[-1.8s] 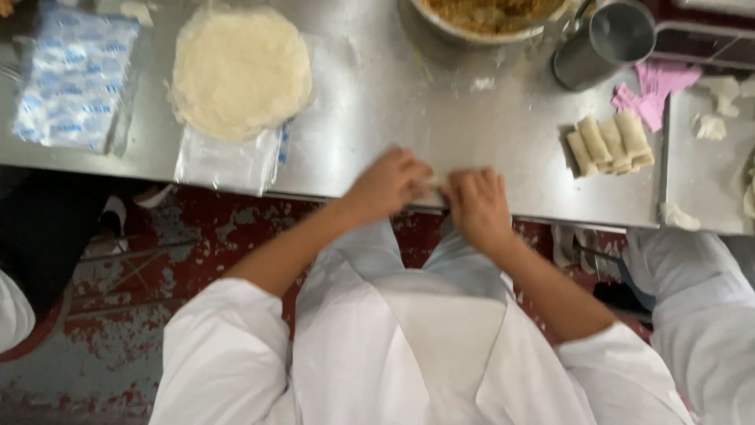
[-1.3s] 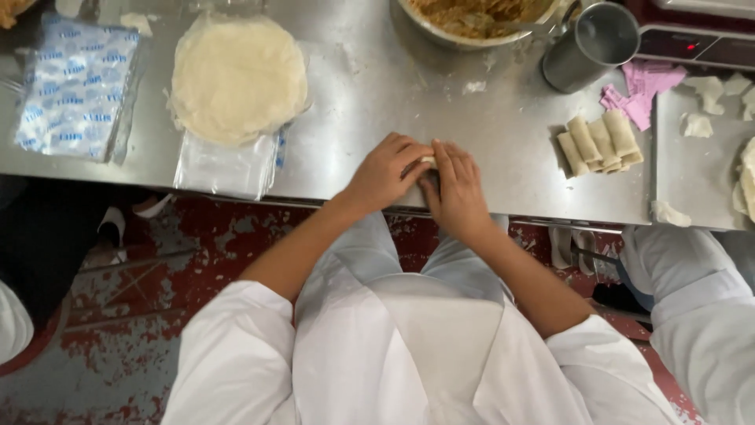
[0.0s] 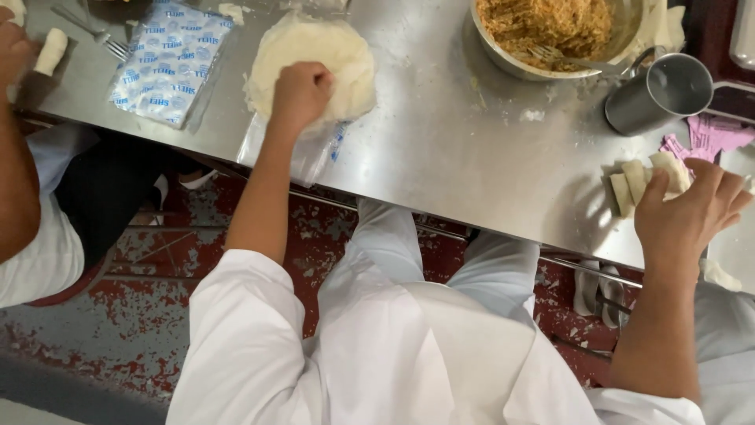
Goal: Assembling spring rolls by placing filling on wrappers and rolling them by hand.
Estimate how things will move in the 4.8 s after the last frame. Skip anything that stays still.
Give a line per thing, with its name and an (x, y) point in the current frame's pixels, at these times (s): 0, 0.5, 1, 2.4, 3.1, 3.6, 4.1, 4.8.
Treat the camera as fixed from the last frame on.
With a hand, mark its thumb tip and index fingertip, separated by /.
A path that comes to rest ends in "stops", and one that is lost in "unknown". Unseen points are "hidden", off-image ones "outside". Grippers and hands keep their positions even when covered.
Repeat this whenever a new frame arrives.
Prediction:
spring roll wrapper: (314, 66) (360, 53) (511, 175) (481, 180) (477, 182) (477, 179) (495, 169) (473, 171)
metal fork: (574, 60) (574, 60) (574, 60) (587, 64) (544, 34) (523, 196) (560, 101) (519, 46)
left hand: (327, 79)/(334, 91) (363, 28)/(373, 21) (457, 123)/(469, 132) (455, 228)/(459, 192) (429, 203)/(452, 193) (452, 213)/(447, 222) (471, 181)/(465, 175) (465, 201)/(458, 197)
right hand: (663, 177)/(687, 168) (486, 189)/(488, 157) (549, 202)/(540, 188) (607, 62)/(599, 63) (576, 31)/(562, 27) (572, 187)/(559, 189) (561, 112)/(557, 113) (475, 183)/(480, 179)

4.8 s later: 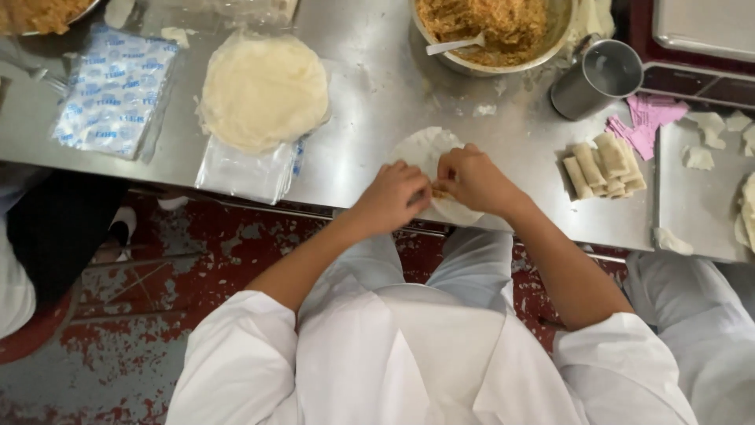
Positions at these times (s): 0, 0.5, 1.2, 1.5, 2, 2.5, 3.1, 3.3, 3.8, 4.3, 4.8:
spring roll wrapper: (432, 169) (438, 160) (440, 169) (440, 165) (440, 158) (440, 161) (440, 153) (441, 151) (442, 134) (444, 139) (447, 192)
left hand: (429, 199)/(422, 196) (436, 182)/(435, 179) (413, 194)/(417, 186) (391, 182)/(400, 180) (431, 187)/(443, 184) (432, 169)/(436, 173) (428, 161)/(433, 161) (429, 145)/(435, 144) (422, 130)/(433, 126) (429, 141)/(430, 144) (436, 190)/(439, 186)
right hand: (436, 180)/(440, 176) (444, 186)/(446, 176) (458, 212)/(462, 188) (486, 190)/(487, 180) (440, 195)/(437, 187) (455, 176)/(459, 173) (456, 162)/(454, 157) (460, 149)/(463, 144) (456, 128)/(460, 129) (449, 149)/(453, 140) (464, 198)/(466, 188)

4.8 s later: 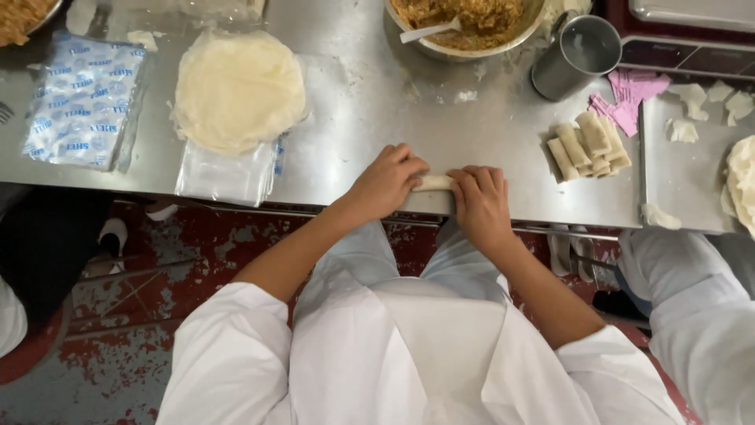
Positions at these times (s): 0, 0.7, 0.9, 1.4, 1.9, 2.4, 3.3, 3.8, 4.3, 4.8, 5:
spring roll wrapper: (434, 182) (455, 186) (508, 166) (549, 162) (538, 160) stops
spring roll wrapper: hidden hidden hidden (231, 95) (228, 79) (412, 207) (418, 173) (421, 184) (412, 169) stops
metal fork: (429, 31) (429, 31) (429, 31) (429, 31) (429, 31) (429, 31) (429, 31) (429, 31) outside (446, 21) (446, 36)
left hand: (422, 181)/(424, 177) (457, 189)/(453, 181) (446, 187)/(443, 164) (309, 138)/(304, 108) (189, 59)/(204, 67) (430, 162)/(410, 136) (423, 202)/(422, 191) (417, 200)/(392, 160) stops
right hand: (451, 188)/(453, 177) (443, 197)/(454, 176) (503, 171)/(513, 152) (498, 156)/(507, 141) (486, 155)/(478, 153) (454, 196)/(452, 169) (514, 85)/(525, 62) (401, 130)/(398, 111) outside (451, 10)/(442, 14) (475, 35)/(458, 35)

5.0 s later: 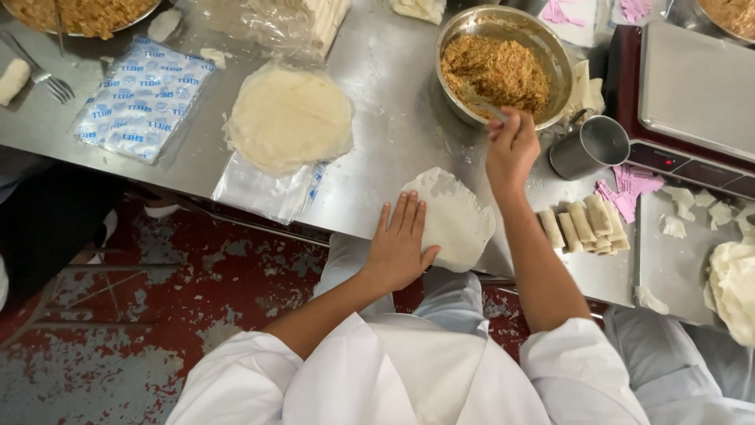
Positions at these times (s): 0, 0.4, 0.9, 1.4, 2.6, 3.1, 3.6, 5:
spring roll wrapper: (451, 217) (447, 218) (449, 216) (463, 208) (455, 204) (454, 199) (453, 200) (451, 178)
metal fork: (490, 109) (514, 168) (498, 242) (516, 116) stops
left hand: (439, 244)/(422, 202) (432, 252)/(427, 246) (437, 255)/(424, 256) (446, 206)/(447, 194) (415, 229)/(425, 218) (434, 218)/(449, 218) (437, 224)/(447, 214) (432, 173)/(438, 172)
right hand: (518, 114)/(502, 111) (557, 174)/(541, 174) (553, 239)/(537, 242) (498, 175)/(497, 178) (462, 246)/(465, 225) (447, 228)/(454, 219) (455, 229)/(459, 217) (456, 171)/(465, 177)

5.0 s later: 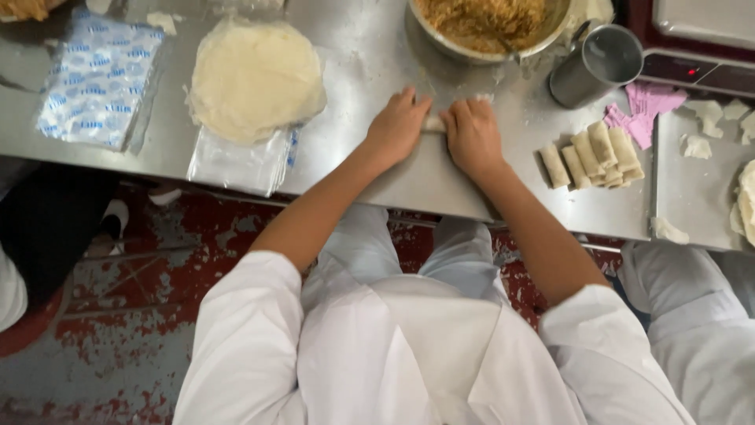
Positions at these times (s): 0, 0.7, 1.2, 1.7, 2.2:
spring roll wrapper: (434, 123) (435, 192) (432, 176) (466, 203) (544, 166)
left hand: (415, 121)/(422, 118) (425, 194)/(424, 189) (426, 181)/(432, 169) (455, 198)/(452, 186) (325, 191)/(309, 217)
right hand: (443, 114)/(454, 121) (446, 199)/(447, 188) (433, 195)/(443, 164) (460, 205)/(476, 190) (527, 154)/(540, 163)

